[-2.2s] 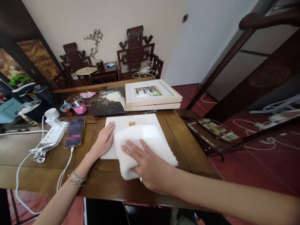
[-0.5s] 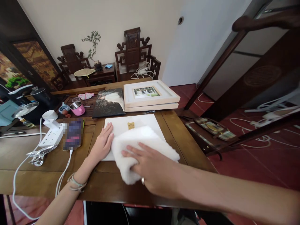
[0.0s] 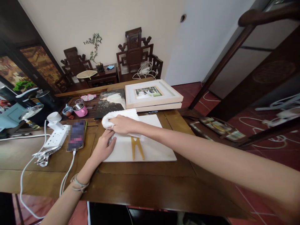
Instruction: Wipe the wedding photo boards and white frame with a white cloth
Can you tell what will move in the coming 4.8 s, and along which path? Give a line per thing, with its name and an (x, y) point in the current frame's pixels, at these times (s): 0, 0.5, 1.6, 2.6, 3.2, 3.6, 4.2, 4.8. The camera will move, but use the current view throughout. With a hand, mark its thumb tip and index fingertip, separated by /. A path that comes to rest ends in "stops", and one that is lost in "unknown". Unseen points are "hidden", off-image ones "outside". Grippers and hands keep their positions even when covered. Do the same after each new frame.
white fluffy cloth: (122, 121) (159, 123) (176, 157) (165, 137) (167, 161) (146, 124) (148, 143) (152, 159)
right hand: (114, 127)/(112, 130) (159, 133)/(152, 136) (179, 174)/(160, 174) (171, 153)/(158, 155) (165, 183)/(145, 172) (145, 137)/(134, 133) (149, 163)/(136, 159) (150, 185)/(136, 176)

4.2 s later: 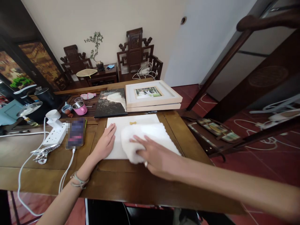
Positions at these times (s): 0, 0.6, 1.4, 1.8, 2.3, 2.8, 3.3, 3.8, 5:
white fluffy cloth: (147, 142) (151, 157) (145, 151) (136, 124) (142, 151) (128, 139) (135, 128) (123, 119) (157, 119)
left hand: (115, 136)/(118, 126) (115, 136)/(118, 126) (114, 136)/(118, 127) (114, 136)/(119, 127) (115, 136)/(118, 126) (106, 129)/(109, 120) (116, 135)/(118, 127) stops
right hand: (148, 161)/(135, 157) (149, 182)/(135, 173) (140, 175)/(131, 169) (129, 137)/(122, 133) (132, 172)/(126, 165) (122, 157)/(117, 154) (136, 140)/(130, 141) (116, 122)/(115, 126) (160, 128)/(153, 132)

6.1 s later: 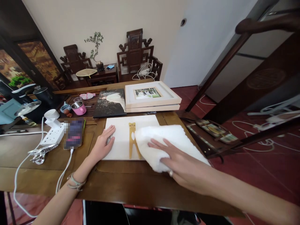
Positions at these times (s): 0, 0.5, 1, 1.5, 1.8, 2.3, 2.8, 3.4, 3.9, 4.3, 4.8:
white fluffy cloth: (166, 147) (155, 122) (171, 154) (172, 159) (173, 163) (146, 127) (146, 139) (149, 161) (135, 124) (140, 155) (136, 134)
right hand: (173, 165)/(162, 168) (156, 134)/(150, 136) (179, 175)/(166, 178) unknown

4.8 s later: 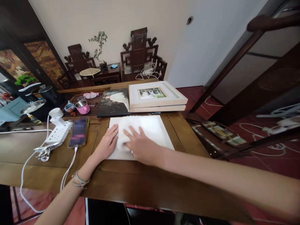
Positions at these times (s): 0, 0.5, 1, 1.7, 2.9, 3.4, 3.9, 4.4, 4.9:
white fluffy cloth: (141, 134) (140, 131) (145, 149) (133, 121) (166, 131) (165, 126) (183, 168) (162, 123) (175, 154)
right hand: (134, 149)/(126, 144) (134, 145)/(125, 140) (142, 168)/(130, 165) (127, 119)/(125, 124) (168, 142)/(159, 145) (167, 137)/(160, 140) (188, 192)/(172, 192) (157, 129)/(153, 132) (180, 171)/(164, 171)

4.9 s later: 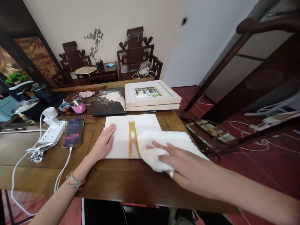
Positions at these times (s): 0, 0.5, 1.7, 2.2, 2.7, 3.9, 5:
white fluffy cloth: (169, 151) (148, 134) (141, 135) (138, 139) (134, 123) (139, 147) (163, 138)
right hand: (172, 168)/(158, 168) (146, 152)/(135, 149) (140, 151)/(128, 148) (134, 158)/(125, 152) (127, 134)/(119, 131) (128, 166)/(122, 162) (167, 153)/(157, 155)

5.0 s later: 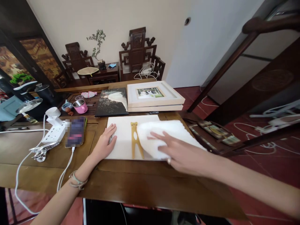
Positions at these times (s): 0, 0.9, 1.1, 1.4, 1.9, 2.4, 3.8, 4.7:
white fluffy cloth: (166, 139) (173, 153) (164, 134) (158, 120) (168, 146) (154, 133) (140, 123) (135, 126)
right hand: (170, 155)/(160, 156) (184, 169)/(166, 173) (175, 148)/(158, 151) (164, 128)/(153, 131) (182, 162)/(160, 162) (156, 152)/(138, 147) (138, 135)/(126, 132) (132, 140)/(122, 137)

